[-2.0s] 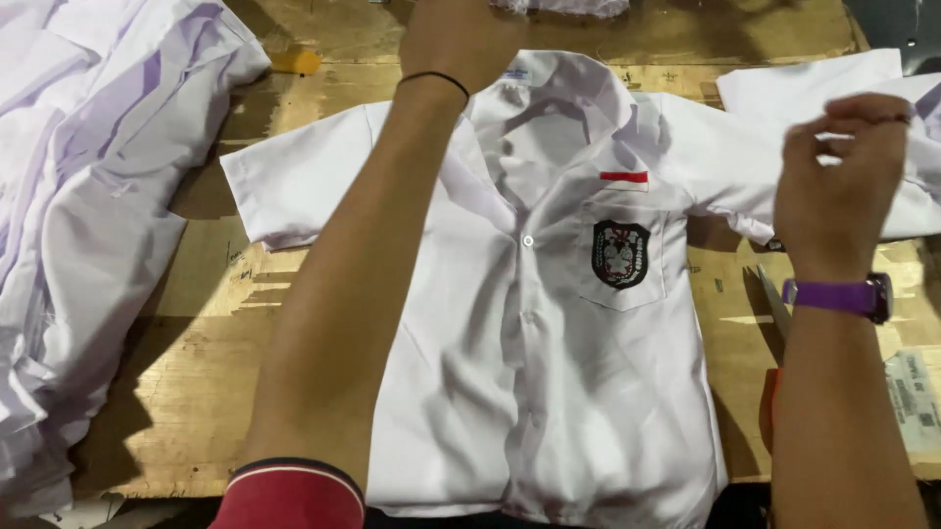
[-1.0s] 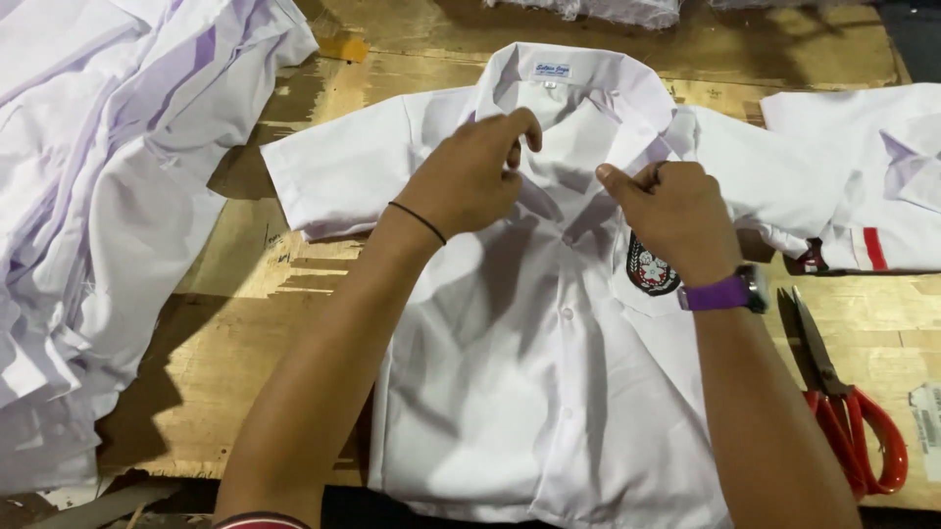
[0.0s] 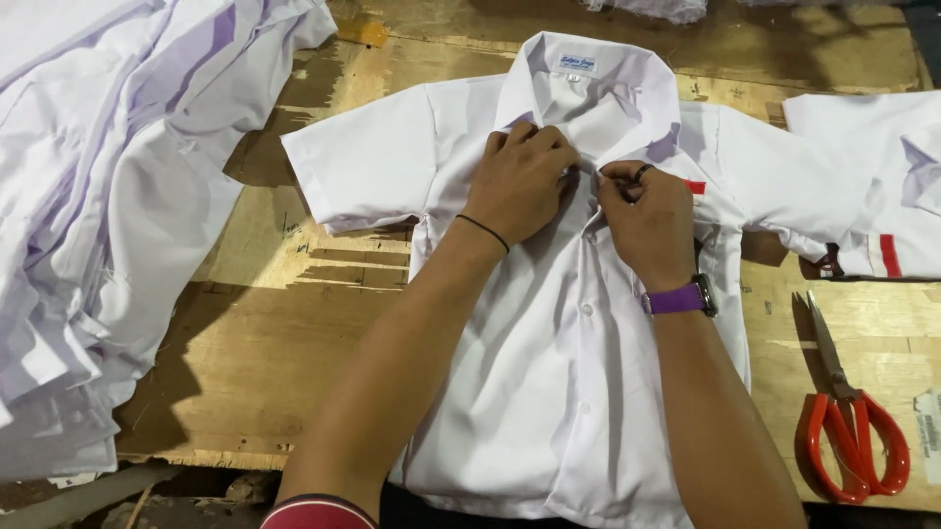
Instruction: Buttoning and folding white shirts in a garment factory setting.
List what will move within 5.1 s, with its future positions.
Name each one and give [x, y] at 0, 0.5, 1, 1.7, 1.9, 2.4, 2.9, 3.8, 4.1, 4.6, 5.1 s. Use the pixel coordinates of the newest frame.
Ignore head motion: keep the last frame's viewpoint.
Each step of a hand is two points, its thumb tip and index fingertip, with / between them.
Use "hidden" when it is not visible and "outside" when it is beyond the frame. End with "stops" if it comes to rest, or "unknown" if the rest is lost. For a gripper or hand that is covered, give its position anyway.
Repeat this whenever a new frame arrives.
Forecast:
left hand: [559, 181]/[568, 167] [573, 164]/[570, 158] [578, 162]/[580, 160] [568, 172]/[575, 147] [570, 166]/[574, 142] [577, 168]/[576, 138] [580, 171]/[582, 141] [576, 168]/[579, 146] [576, 169]/[580, 146] [569, 170]/[576, 147] [573, 161]/[583, 145]
right hand: [600, 186]/[595, 181] [610, 167]/[608, 167] [608, 168]/[597, 165] [603, 170]/[595, 161] [606, 169]/[602, 168] [605, 172]/[609, 172] [607, 174]/[606, 170] [609, 172]/[606, 166] [605, 170]/[604, 165] [611, 180]/[597, 169] [590, 173]/[593, 161]

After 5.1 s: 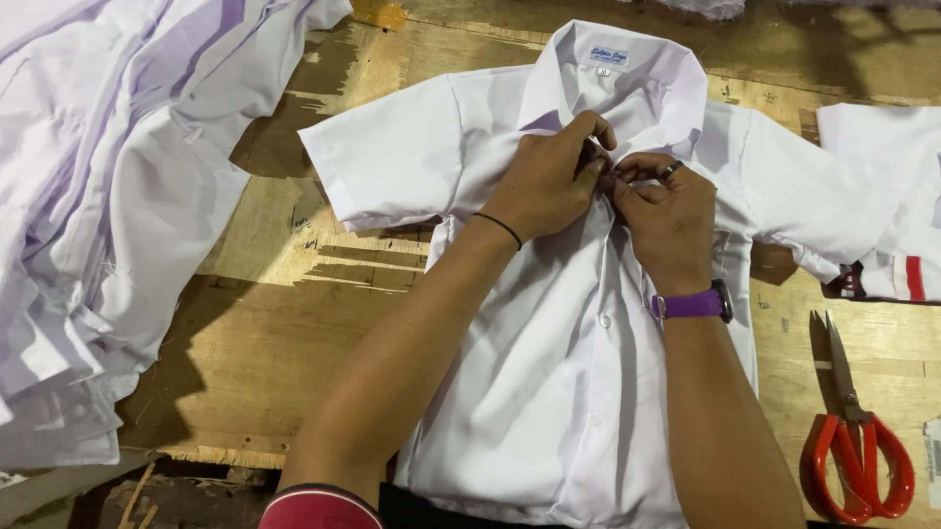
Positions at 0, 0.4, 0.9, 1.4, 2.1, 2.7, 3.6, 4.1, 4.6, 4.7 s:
white short-sleeved shirt with pocket badge: [603, 288] [602, 288] [601, 289] [603, 290] [603, 289] [603, 292] [598, 288] [592, 290] [577, 297] [562, 295]
left hand: [597, 165]/[609, 148] [594, 167]/[599, 145] [589, 167]/[584, 134] [589, 171]/[592, 134] [588, 166]/[579, 135] [590, 169]/[583, 143] [524, 118]/[557, 90] [439, 83]/[427, 78] [395, 61]/[376, 30] [411, 84]/[389, 47]
right hand: [613, 176]/[617, 164] [609, 188]/[615, 167] [600, 184]/[613, 181] [616, 174]/[615, 181] [601, 190]/[610, 178] [623, 188]/[616, 180] [634, 174]/[651, 131] [638, 199]/[638, 168] [720, 411]/[741, 406] [717, 429]/[732, 431]

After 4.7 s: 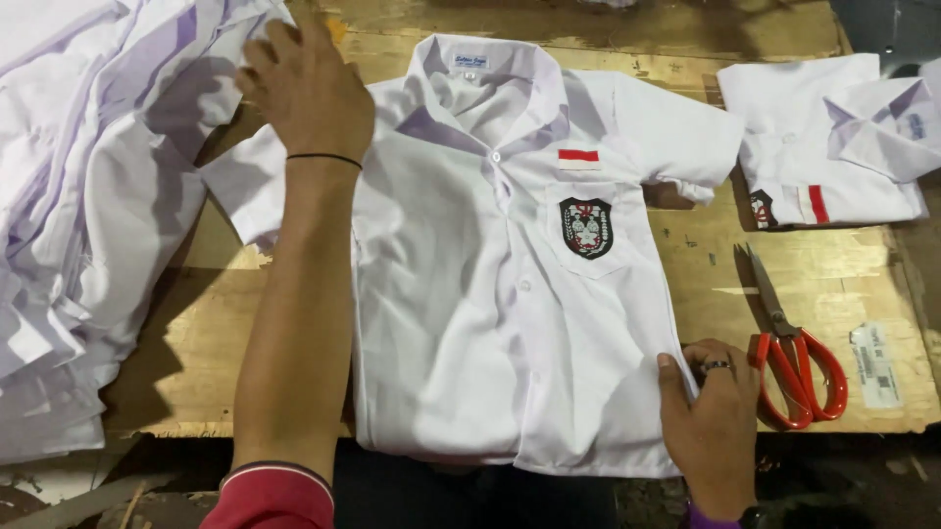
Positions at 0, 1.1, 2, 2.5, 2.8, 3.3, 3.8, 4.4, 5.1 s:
white short-sleeved shirt with pocket badge: [518, 260] [529, 265] [571, 287] [580, 298] [586, 289] [568, 291] [574, 285] [561, 290] [558, 296]
left hand: [354, 82]/[330, 50] [488, 43]/[485, 29] [287, 408]/[265, 351] [405, 215]/[373, 215] [458, 213]/[428, 197] [452, 194]/[425, 203] [437, 203]/[417, 187] [603, 300]/[621, 276] [664, 314]/[665, 306]
right hand: [666, 357]/[683, 361] [698, 428]/[715, 419] [857, 138]/[889, 129] [731, 330]/[757, 349] [796, 320]/[806, 325] [792, 307]/[778, 329] [777, 308]/[780, 330] [736, 330]/[764, 328] [767, 339]/[778, 329]

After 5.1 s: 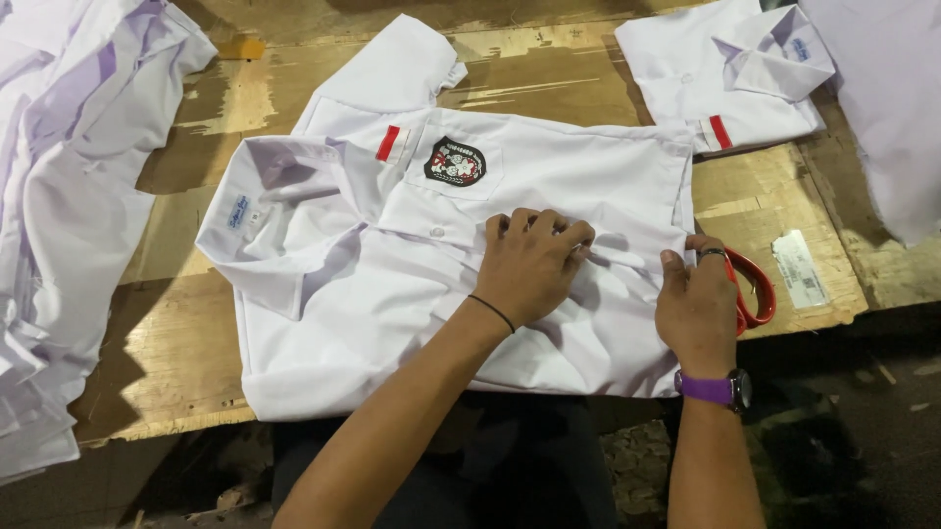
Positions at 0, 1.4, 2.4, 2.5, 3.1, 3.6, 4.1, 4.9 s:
white short-sleeved shirt with pocket badge: [485, 253] [485, 252] [456, 240] [455, 236] [457, 237] [460, 239] [465, 240] [477, 241]
left hand: [579, 250]/[582, 244] [305, 298]/[304, 242] [297, 204]/[302, 212] [295, 207]/[304, 208] [291, 203]/[305, 205] [292, 201]/[311, 199] [302, 201]/[318, 203] [307, 199]/[324, 201]
right hand: [671, 254]/[686, 246] [595, 283]/[615, 255] [303, 191]/[305, 187] [307, 200]/[311, 192] [319, 182]/[326, 184] [316, 191]/[323, 199] [316, 185]/[322, 196] [324, 183]/[327, 192]

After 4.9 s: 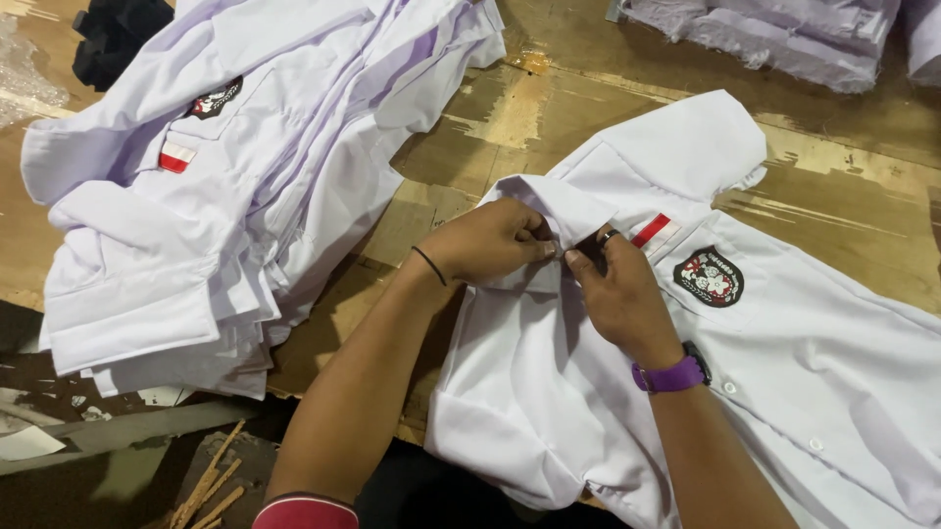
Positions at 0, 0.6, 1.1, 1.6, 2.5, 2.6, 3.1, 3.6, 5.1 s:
left hand: [544, 247]/[552, 250] [545, 247]/[554, 250] [548, 248]/[551, 251] [550, 248]/[558, 248] [552, 244]/[556, 254] [544, 242]/[544, 235] [536, 243]/[571, 228] [541, 226]/[566, 200] [573, 237]/[583, 208]
right hand: [573, 241]/[565, 247] [571, 236]/[567, 244] [570, 244]/[568, 248] [572, 255]/[579, 255] [579, 252]/[585, 251] [574, 252]/[585, 248] [578, 251]/[583, 237] [580, 255]/[592, 239] [606, 247]/[596, 234]

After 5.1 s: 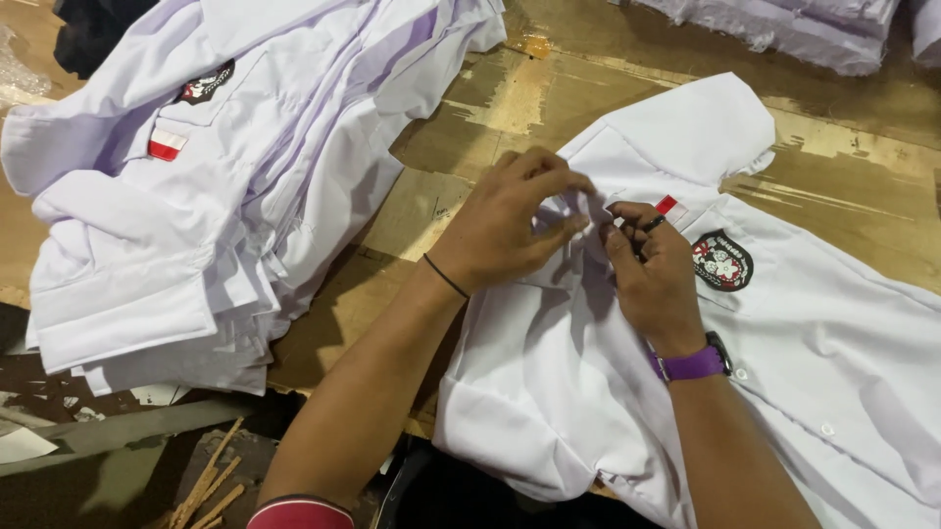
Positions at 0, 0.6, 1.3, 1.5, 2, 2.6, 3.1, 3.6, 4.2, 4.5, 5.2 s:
left hand: [581, 222]/[591, 191] [579, 216]/[571, 215] [588, 213]/[579, 221] [590, 208]/[582, 217] [591, 210]/[581, 212] [551, 247]/[567, 235] [546, 239]/[554, 210] [566, 236]/[563, 214] [565, 246]/[567, 216] [568, 250]/[570, 206] [571, 244]/[593, 211]
right hand: [613, 232]/[602, 219] [601, 222]/[591, 228] [593, 232]/[593, 231] [594, 229]/[596, 230] [592, 228]/[593, 233] [604, 232]/[609, 237] [582, 252]/[585, 248] [587, 246]/[586, 239] [584, 244]/[587, 236] stops

